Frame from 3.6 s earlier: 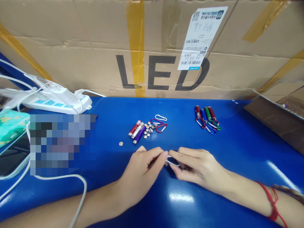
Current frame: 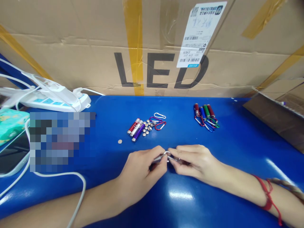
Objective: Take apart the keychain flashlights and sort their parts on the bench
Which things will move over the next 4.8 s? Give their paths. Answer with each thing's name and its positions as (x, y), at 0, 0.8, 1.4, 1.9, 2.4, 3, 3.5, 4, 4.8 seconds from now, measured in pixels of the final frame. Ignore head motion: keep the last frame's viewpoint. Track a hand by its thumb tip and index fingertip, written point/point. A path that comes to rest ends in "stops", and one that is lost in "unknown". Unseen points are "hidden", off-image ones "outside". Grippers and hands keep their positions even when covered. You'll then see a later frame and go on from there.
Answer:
silver flashlight body: (157, 160) (159, 152) (157, 159) (159, 157) (156, 149) hidden hidden hidden (126, 119)
silver carabiner: (174, 159) (173, 131) (166, 132) stops
silver flashlight end cap: (165, 154) (165, 144) (167, 153) (167, 152) (172, 139) (173, 142) (169, 147) (167, 143) (160, 138)
left hand: (165, 158)/(159, 167) (164, 151)/(165, 151) (167, 156)/(169, 161) (165, 156)/(164, 162) (160, 148)/(164, 149) (146, 135)/(154, 130) (152, 144)/(162, 153) (137, 130)/(149, 132) (123, 123)/(133, 117)
right hand: (171, 160)/(170, 165) (173, 136)/(166, 129) (167, 148)/(163, 153) (167, 150)/(166, 156) (173, 137)/(173, 147) (173, 138)/(169, 145) (169, 144)/(165, 146) (169, 145)/(165, 143) (170, 147)/(162, 143)

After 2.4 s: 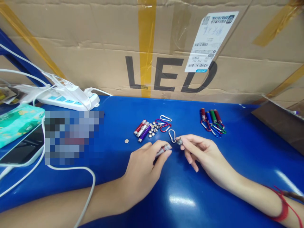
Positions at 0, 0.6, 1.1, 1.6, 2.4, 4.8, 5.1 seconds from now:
silver flashlight body: (163, 151) hidden hidden hidden (134, 119) (134, 123) (134, 123)
silver flashlight end cap: (180, 142) (180, 144) (176, 149) (174, 146) (167, 140) (169, 134) (169, 134)
red flashlight body: (203, 115) (203, 115) (203, 115) (203, 115) (203, 115) (198, 124) (197, 130)
red carabiner: (206, 125) (206, 125) (206, 125) (206, 125) (206, 125) (193, 138) (191, 140)
left hand: (167, 150)/(170, 151) (152, 137)/(161, 132) (159, 145)/(169, 155) (145, 131)/(156, 134) (130, 123)/(141, 118) (161, 171)/(183, 180) (162, 158)/(176, 145)
right hand: (180, 140)/(179, 149) (180, 141)/(175, 147) (176, 147)/(171, 148) (176, 148)/(171, 145) (177, 150)/(168, 145) (192, 139)/(182, 132) (201, 131)/(189, 130)

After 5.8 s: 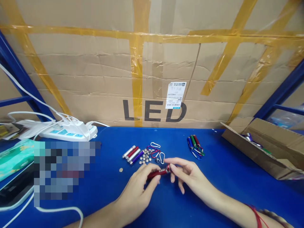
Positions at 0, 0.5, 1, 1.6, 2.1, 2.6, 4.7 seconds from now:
red flashlight body: (157, 174) (149, 175) (150, 178) (152, 181) hidden hidden (138, 170)
red carabiner: (169, 169) (165, 171) (164, 172) (164, 180) (163, 189) (165, 185) (161, 151)
red flashlight end cap: (167, 170) (160, 174) (158, 173) hidden hidden hidden hidden
left hand: (158, 175)/(162, 175) (158, 171)/(159, 175) (157, 176)/(158, 177) (157, 175)/(151, 189) (157, 178)/(149, 191) (157, 180)/(150, 193) (145, 163)/(149, 163)
right hand: (168, 165)/(161, 161) (168, 168)/(161, 163) (167, 173)/(162, 175) (167, 185)/(155, 175) (164, 193)/(162, 189) (162, 188)/(164, 193) (162, 159)/(162, 151)

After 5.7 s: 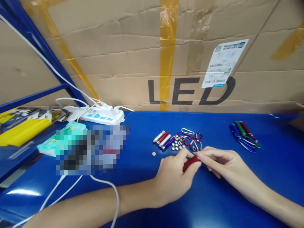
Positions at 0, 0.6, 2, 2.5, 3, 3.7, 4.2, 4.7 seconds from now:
red flashlight body: (190, 164) (188, 160) hidden (161, 133) (159, 132) (154, 133) stops
red flashlight end cap: (198, 158) (197, 153) (196, 150) (191, 158) (189, 149) stops
left hand: (197, 162)/(195, 163) (193, 157)/(198, 165) (171, 146)/(179, 137) (161, 132)/(169, 127) (158, 131)/(162, 125) (183, 171)/(176, 154) (182, 174)/(169, 154) (184, 176)/(173, 149)
right hand: (196, 155)/(196, 165) (196, 153)/(200, 162) (197, 149)/(194, 153) (194, 157)/(189, 157) (196, 152)/(189, 147) (201, 151)/(195, 152) stops

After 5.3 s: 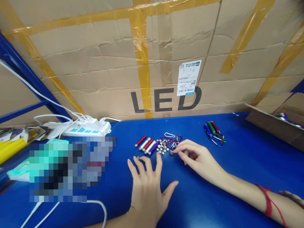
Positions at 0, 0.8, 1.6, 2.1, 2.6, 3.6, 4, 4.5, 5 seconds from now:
button cell battery: hidden (156, 160) (157, 152) stops
left hand: (169, 179)/(157, 153) (180, 182)/(171, 160) (188, 193)/(190, 182) (191, 204)/(196, 204) (189, 200)/(195, 202) (186, 200)/(194, 199) (189, 204)/(191, 206) (191, 206)/(192, 207) (197, 216)/(193, 212)
right hand: (178, 151)/(173, 155) (178, 151)/(173, 154) (178, 151)/(176, 155) (183, 148)/(201, 163) (181, 151)/(198, 164) (179, 151)/(194, 163) (176, 156)/(192, 169) (174, 163)/(190, 176) (174, 165)/(190, 178)

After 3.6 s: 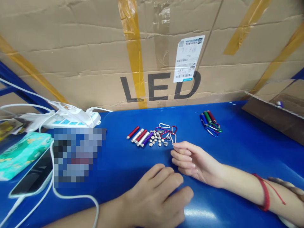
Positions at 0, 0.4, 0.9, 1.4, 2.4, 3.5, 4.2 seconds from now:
left hand: (179, 196)/(187, 193) (182, 199)/(183, 200) (183, 201)/(184, 201) (190, 211)/(185, 206) (187, 208)/(182, 207) (176, 201)/(176, 203) (176, 191)/(179, 192)
right hand: (173, 144)/(189, 156) (169, 150)/(185, 162) (167, 158)/(184, 170) (167, 160)/(183, 172) (165, 160)/(183, 172) (172, 159)/(175, 152) (197, 167)/(189, 155)

